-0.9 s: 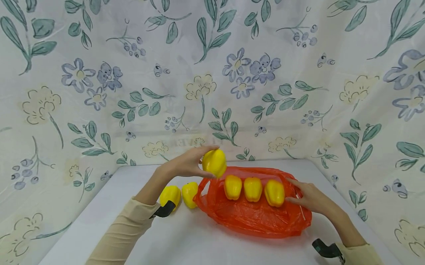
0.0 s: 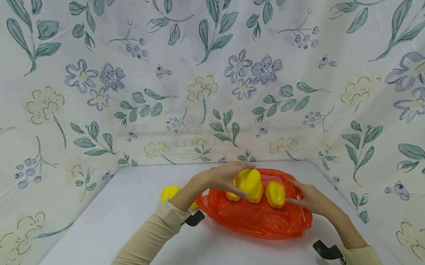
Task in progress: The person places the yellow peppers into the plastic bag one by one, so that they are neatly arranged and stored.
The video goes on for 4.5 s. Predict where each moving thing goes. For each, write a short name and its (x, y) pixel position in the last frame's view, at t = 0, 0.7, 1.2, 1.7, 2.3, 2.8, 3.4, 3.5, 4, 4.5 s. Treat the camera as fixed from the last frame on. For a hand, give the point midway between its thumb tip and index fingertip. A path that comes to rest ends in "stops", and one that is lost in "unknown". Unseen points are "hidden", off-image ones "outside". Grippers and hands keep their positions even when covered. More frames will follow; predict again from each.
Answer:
yellow bell pepper: (248, 183) (269, 200) (275, 212) (277, 217) stops
left hand: (248, 183) (269, 203) (275, 213) (277, 218) (269, 212) (233, 195) (185, 191) (181, 192) (171, 194) (171, 197)

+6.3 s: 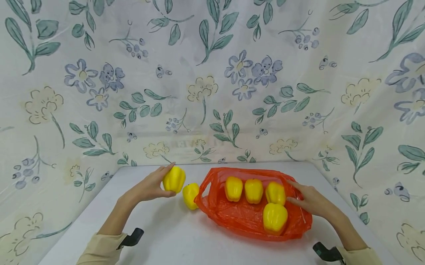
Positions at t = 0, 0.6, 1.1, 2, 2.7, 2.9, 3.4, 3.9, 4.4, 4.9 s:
yellow bell pepper: (174, 180) (193, 170) (216, 175) (241, 196) (250, 209) stops
left hand: (172, 180) (190, 169) (214, 175) (241, 196) (248, 209) (249, 210) (245, 203) (214, 182) (192, 182) (187, 192)

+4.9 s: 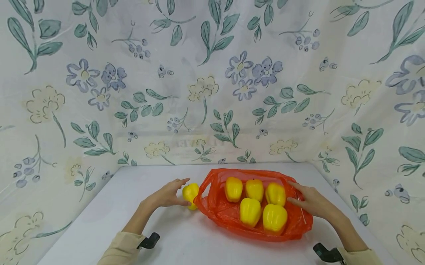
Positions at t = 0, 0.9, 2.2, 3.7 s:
yellow bell pepper: (191, 197) (191, 194) (188, 177) (229, 201)
left hand: (187, 192) (189, 195) (185, 177) (226, 202)

